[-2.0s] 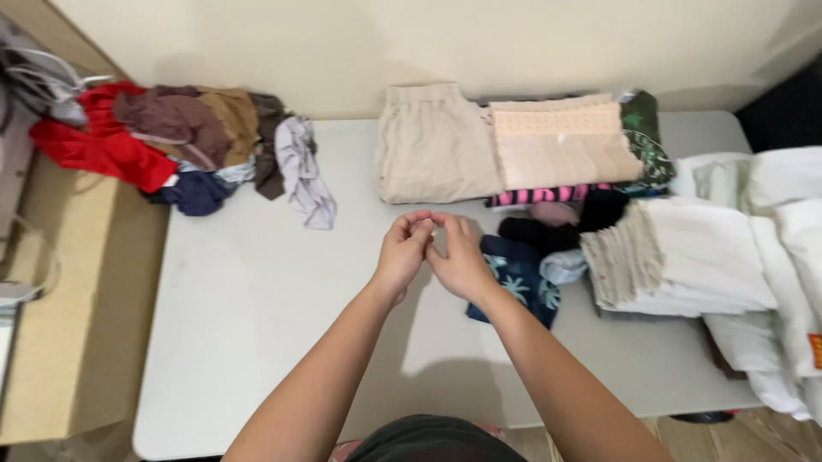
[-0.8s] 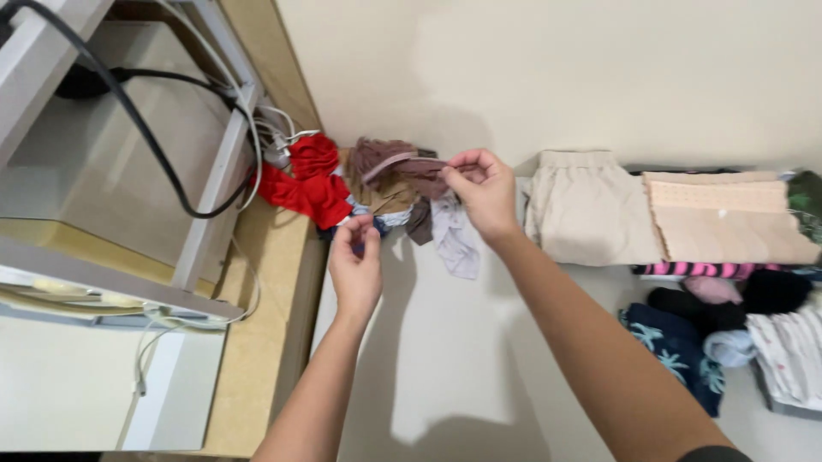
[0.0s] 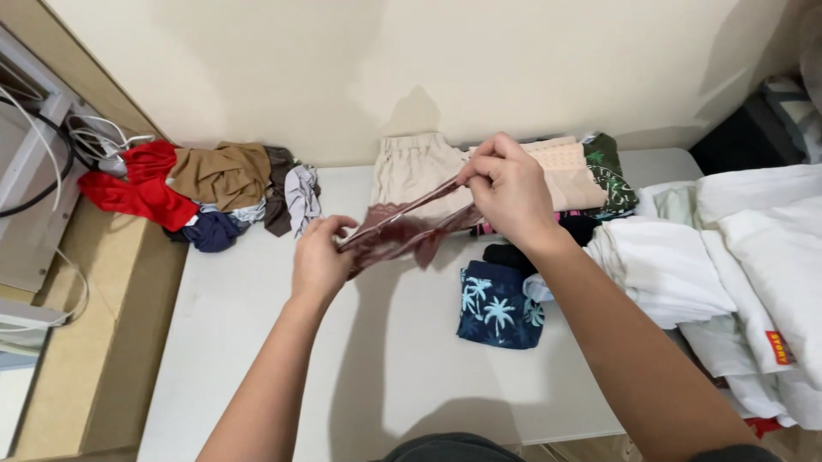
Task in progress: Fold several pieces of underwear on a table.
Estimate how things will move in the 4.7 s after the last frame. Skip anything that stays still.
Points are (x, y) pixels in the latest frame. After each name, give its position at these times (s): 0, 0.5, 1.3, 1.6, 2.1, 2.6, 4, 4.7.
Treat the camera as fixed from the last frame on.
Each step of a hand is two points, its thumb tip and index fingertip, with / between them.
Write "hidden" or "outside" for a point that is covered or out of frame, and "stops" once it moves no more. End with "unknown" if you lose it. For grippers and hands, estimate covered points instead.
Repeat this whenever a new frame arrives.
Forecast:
mauve lace underwear: (401, 234) (431, 256) (374, 328) (364, 317) (365, 334) (362, 337) (356, 353) (345, 352)
left hand: (354, 247)/(351, 227) (327, 263)/(335, 262) (276, 307)/(277, 312) (288, 306)/(286, 302) (337, 309)/(332, 300) (339, 332)/(346, 319) (349, 353)/(346, 339) (311, 371)/(313, 361)
right hand: (475, 174)/(462, 176) (503, 194)/(502, 184) (438, 272)/(457, 277) (424, 280)/(432, 283) (392, 299)/(384, 287) (384, 323)/(380, 320) (367, 350)/(369, 340) (363, 353)/(360, 341)

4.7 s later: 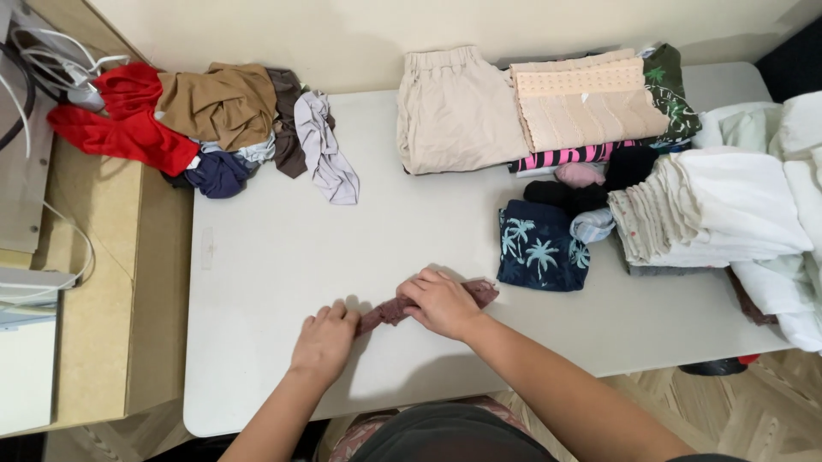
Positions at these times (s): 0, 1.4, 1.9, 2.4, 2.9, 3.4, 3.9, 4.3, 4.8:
mauve lace underwear: (389, 312) hidden (392, 294) (409, 280) (446, 252) (463, 250) (475, 238) (481, 236) (544, 241)
left hand: (354, 332)/(353, 320) (413, 317)/(409, 271) (388, 295)/(387, 273) (399, 267)/(405, 268) (449, 262)/(439, 240) (437, 235)/(411, 215) (448, 232)/(466, 230) (449, 216)/(467, 228) (540, 254)/(521, 231)
right hand: (407, 312)/(404, 299) (405, 295)/(397, 293) (396, 302)/(397, 301) (428, 275)/(423, 272) (454, 259)/(441, 232) (478, 217)/(450, 230) (458, 234)/(458, 239) (487, 230)/(468, 223) (554, 199)/(543, 212)

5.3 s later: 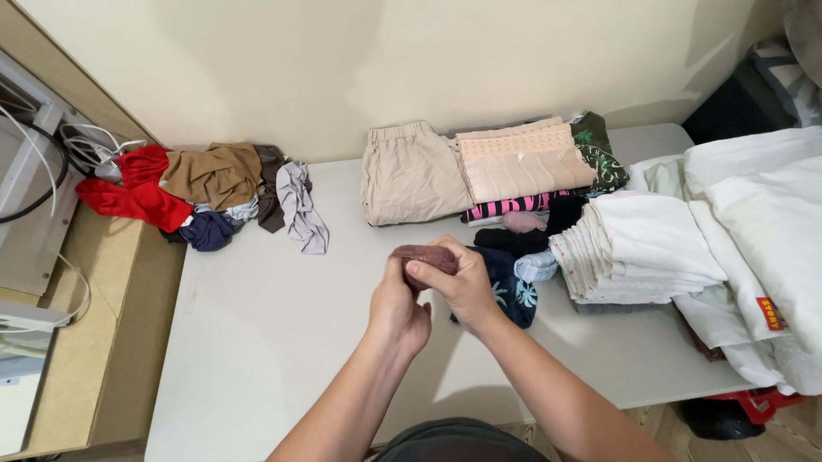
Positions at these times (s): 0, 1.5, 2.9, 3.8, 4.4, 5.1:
mauve lace underwear: (425, 261) (438, 268) (501, 242) stops
tan seamless underwear: (213, 176) (213, 176) (213, 176) (245, 182) (419, 272) (416, 277)
left hand: (401, 255)/(420, 252) (417, 250)/(431, 251) (247, 229)/(238, 223) (265, 204)/(273, 187) (292, 281)/(285, 262) (336, 294)/(345, 306)
right hand: (413, 266)/(421, 264) (458, 243)/(447, 250) (272, 254)/(276, 231) (257, 227)/(256, 200) (405, 268)/(400, 259) (429, 227)/(432, 193)

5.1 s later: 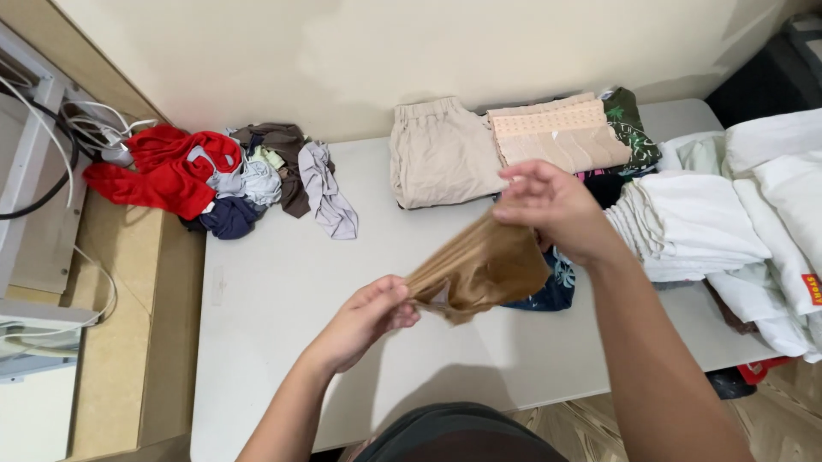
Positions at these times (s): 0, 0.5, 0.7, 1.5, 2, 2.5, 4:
tan seamless underwear: (482, 269) (404, 278) (402, 278) (414, 283) (384, 284) (382, 287) (415, 311)
left hand: (404, 288)/(411, 300) (333, 321)/(328, 321) (387, 326)/(371, 312) (317, 256)/(322, 260) (394, 291)/(380, 280) (378, 263)/(375, 260) (309, 280)/(295, 300)
right hand: (501, 218)/(499, 182) (462, 261)/(463, 253) (460, 296)/(465, 271) (474, 191)/(476, 178) (428, 316)/(443, 323) (439, 323)/(440, 323) (521, 246)/(510, 248)

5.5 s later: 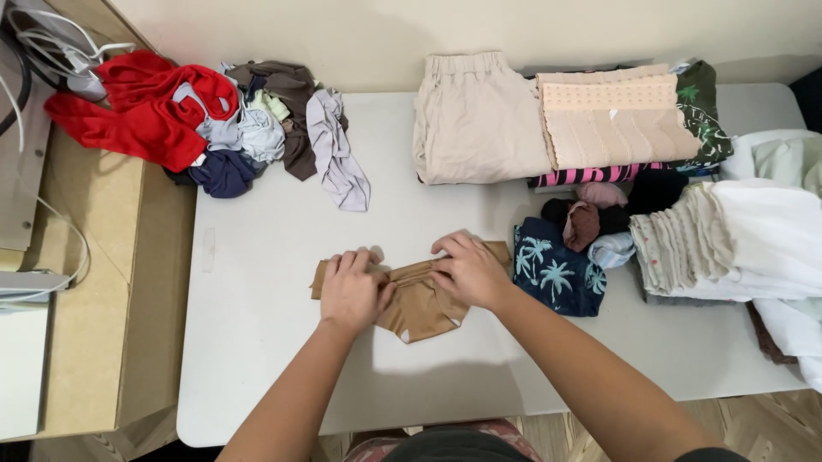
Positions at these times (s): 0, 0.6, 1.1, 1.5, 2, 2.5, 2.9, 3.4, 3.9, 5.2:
tan seamless underwear: (414, 295) (422, 305) (425, 314) (421, 311) (417, 292) (416, 293) (412, 294) (409, 297) (439, 290) (433, 284)
left hand: (390, 288)/(384, 281) (400, 307)/(396, 300) (401, 318)/(401, 312) (409, 312)/(402, 293) (404, 295)/(402, 287) (400, 298)/(399, 286) (396, 304)/(395, 296) (373, 314)/(376, 294) (419, 304)/(419, 276) (426, 295)/(423, 261)
right hand: (434, 277)/(436, 271) (437, 299)/(442, 294) (444, 306)/(443, 303) (437, 309)/(435, 298) (430, 297)/(425, 292) (426, 292)/(428, 281) (432, 294)/(419, 284) (428, 302)/(424, 294) (483, 303)/(480, 284) (446, 297)/(452, 291)

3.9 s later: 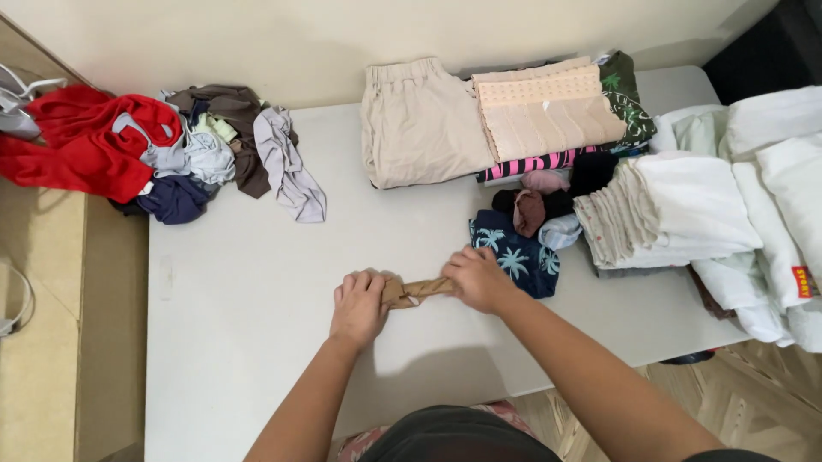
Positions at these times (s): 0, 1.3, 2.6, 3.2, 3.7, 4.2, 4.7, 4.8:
tan seamless underwear: (407, 291) (400, 286) (397, 255) (470, 250) (493, 234) (475, 241) (512, 235) (503, 240)
left hand: (389, 307)/(387, 279) (395, 297)/(388, 265) (405, 268)/(388, 250) (500, 266)/(468, 225) (485, 243)/(497, 242) (433, 206)/(465, 236) (496, 235)/(472, 224) (477, 234)/(476, 236)
right hand: (450, 298)/(446, 280) (415, 297)/(420, 291) (401, 265)/(393, 250) (490, 222)/(461, 225) (496, 228)/(482, 238) (485, 241)/(482, 230) (538, 203)/(518, 205) (530, 204)/(509, 208)

